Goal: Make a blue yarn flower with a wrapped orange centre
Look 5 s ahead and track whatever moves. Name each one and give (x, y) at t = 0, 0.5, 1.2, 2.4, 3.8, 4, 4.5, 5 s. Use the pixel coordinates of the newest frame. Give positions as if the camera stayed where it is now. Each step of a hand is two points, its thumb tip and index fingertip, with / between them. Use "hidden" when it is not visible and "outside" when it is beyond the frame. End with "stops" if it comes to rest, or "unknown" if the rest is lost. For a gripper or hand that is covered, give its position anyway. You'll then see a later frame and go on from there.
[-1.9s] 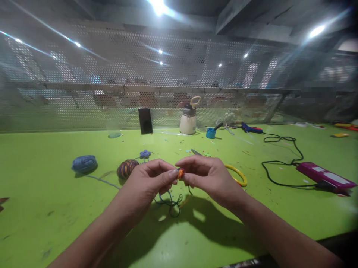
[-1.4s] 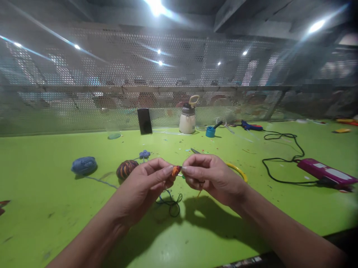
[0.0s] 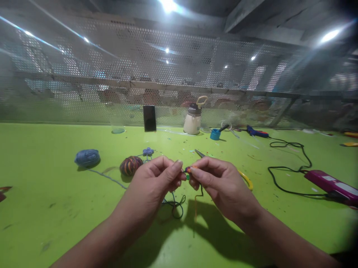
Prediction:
small orange and dark wrapped yarn centre: (189, 170) (186, 171) (183, 170) (185, 172) (178, 167) (179, 167) (180, 167) (180, 170)
left hand: (185, 162)/(179, 177) (176, 154)/(180, 163) (180, 162)/(181, 174) (184, 171)/(185, 168) (175, 166)/(174, 173) (175, 169)/(176, 173) (181, 167)/(177, 170) (183, 172)/(182, 170)
right hand: (190, 172)/(190, 174) (188, 172)/(188, 176) (189, 177)/(185, 176) (186, 171)/(187, 173) (179, 178)/(176, 171) (178, 178)/(175, 169) (186, 171)/(183, 172) (185, 174)/(181, 179)

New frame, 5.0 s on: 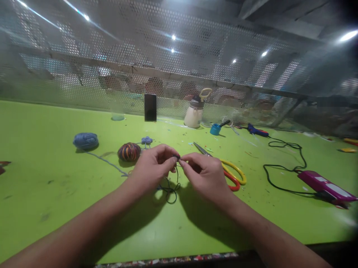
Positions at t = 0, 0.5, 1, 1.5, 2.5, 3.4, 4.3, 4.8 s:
small orange and dark wrapped yarn centre: (177, 159) (178, 158) (178, 160) (177, 153) (187, 159) stops
left hand: (180, 160)/(180, 159) (177, 158)/(175, 161) (175, 159)/(179, 161) (172, 156)/(175, 155) (184, 158)/(185, 161) (183, 164)/(189, 156) (182, 171)/(191, 161) (179, 166)/(189, 160)
right hand: (182, 162)/(178, 167) (183, 167)/(178, 174) (183, 171)/(178, 180) (180, 161)/(177, 169) (189, 154)/(189, 160) (192, 152)/(193, 158) (188, 154)/(191, 161) (190, 153)/(190, 158)

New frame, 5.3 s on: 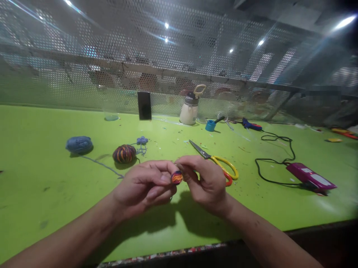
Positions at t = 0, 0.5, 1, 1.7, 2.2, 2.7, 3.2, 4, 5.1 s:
small orange and dark wrapped yarn centre: (177, 178) (177, 159) (178, 171) (174, 161) (177, 156) (178, 154) (179, 152) (164, 158) (166, 174)
multicoloured dark yarn ball: (125, 154) (125, 154) (125, 154) (125, 154) (125, 154) (125, 154) (125, 154) (125, 154) (131, 144)
left hand: (171, 180)/(179, 179) (168, 168)/(178, 164) (170, 175)/(180, 174) (172, 161)/(175, 163) (177, 160)/(179, 171) (176, 161)/(176, 168) (156, 152)/(168, 159) (125, 147)/(128, 139) (137, 156)/(131, 121)
right hand: (183, 167)/(176, 170) (184, 160)/(179, 162) (182, 163)/(177, 164) (179, 165)/(180, 169) (181, 159)/(182, 163) (180, 157)/(179, 159) (182, 154)/(181, 155) (166, 160)/(168, 161) (183, 151)/(181, 152)

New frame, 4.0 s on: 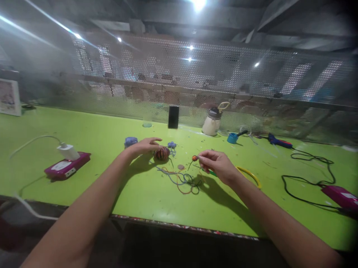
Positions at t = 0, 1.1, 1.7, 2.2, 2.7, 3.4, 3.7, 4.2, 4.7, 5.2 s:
small orange and dark wrapped yarn centre: (195, 159) (193, 173) stops
multicoloured dark yarn ball: (162, 154) (172, 145) (142, 119) (150, 125) (152, 131) (154, 139) (155, 143) stops
blue yarn flower: (172, 145) (172, 145) (172, 145) (172, 145) (172, 145) (178, 137) (192, 150) (195, 155) (190, 153) (179, 144)
left hand: (163, 148)/(163, 142) (173, 155)/(172, 128) (150, 123)/(137, 107) (156, 130)/(150, 120) (167, 136)/(165, 131) (180, 137)/(178, 137) (194, 149)/(187, 149) (197, 153)/(195, 157) (190, 156)/(190, 154) (181, 146)/(179, 144)
right hand: (197, 159)/(198, 161) (210, 155)/(207, 157) (208, 157)/(205, 158) (206, 158)/(203, 160) (204, 160)/(201, 162) (206, 159)/(202, 160) (204, 156)/(199, 151) (197, 161)/(197, 153) (197, 160)/(196, 152) (206, 162)/(204, 164)

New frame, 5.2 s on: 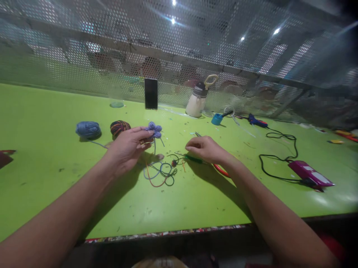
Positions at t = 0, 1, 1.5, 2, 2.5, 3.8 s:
blue yarn flower: (154, 130) (161, 139) (160, 137) (172, 150) (174, 154) (175, 157)
green-handled crochet hook: (193, 159) (195, 146) (194, 156) (199, 152) (198, 153) (197, 155)
left hand: (156, 133)/(154, 130) (163, 139)/(164, 138) (163, 139)/(164, 136) (175, 148)/(176, 151) (176, 154)/(178, 154) (176, 151)/(180, 143)
right hand: (188, 148)/(187, 151) (189, 148)/(186, 150) (184, 162)/(180, 152) (187, 152)/(181, 153) (190, 154)/(184, 155) (189, 156)/(187, 160)

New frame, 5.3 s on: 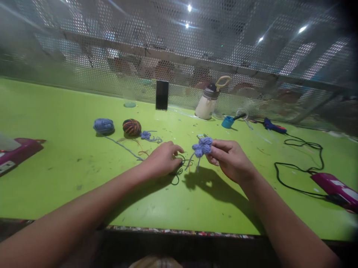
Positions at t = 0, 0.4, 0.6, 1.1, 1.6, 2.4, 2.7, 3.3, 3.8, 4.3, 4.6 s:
small orange and dark wrapped yarn centre: (180, 165) (174, 155) (171, 150) hidden hidden hidden hidden hidden hidden hidden hidden
blue yarn flower: (202, 147) (200, 152) (196, 152) (188, 152) (187, 151) (188, 153) (189, 153) (190, 152) (191, 154) (191, 152) (194, 158)
left hand: (184, 159)/(185, 155) (190, 161)/(187, 163) (183, 145)/(181, 150) (178, 144)/(178, 151) (179, 145)/(178, 151) (188, 150)/(191, 153) (189, 154)/(186, 150) (187, 153)/(186, 152) (189, 155)/(185, 155) (192, 157)/(184, 158) (186, 164)/(186, 163)
right hand: (207, 149)/(205, 156) (205, 153)/(205, 162) (202, 154)/(204, 164) (188, 152)/(190, 162) (188, 151)/(189, 161) (189, 154)/(194, 164) (191, 153)/(199, 164) (193, 153)/(196, 163) (195, 156)/(199, 165) (194, 153)/(199, 164) (197, 158)/(200, 164)

